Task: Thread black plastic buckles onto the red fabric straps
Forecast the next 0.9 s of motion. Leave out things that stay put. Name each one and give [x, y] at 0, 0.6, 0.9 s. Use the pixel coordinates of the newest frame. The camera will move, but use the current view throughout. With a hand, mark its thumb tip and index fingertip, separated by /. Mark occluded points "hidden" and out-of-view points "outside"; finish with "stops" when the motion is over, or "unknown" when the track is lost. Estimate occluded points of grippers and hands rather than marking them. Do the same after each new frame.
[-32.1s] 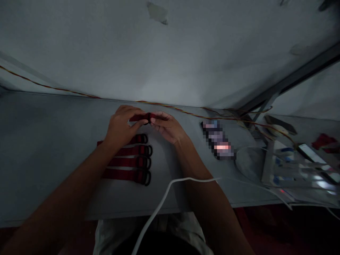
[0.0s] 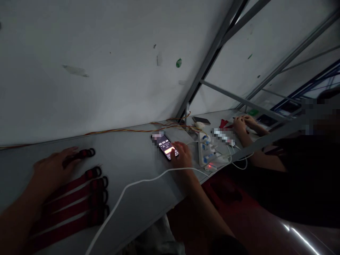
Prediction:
left hand: [77, 156]/[76, 149] [79, 160]/[79, 149] [78, 199]/[75, 176]
right hand: [171, 150]/[168, 144] [86, 188]/[86, 177] [86, 199]/[84, 181]

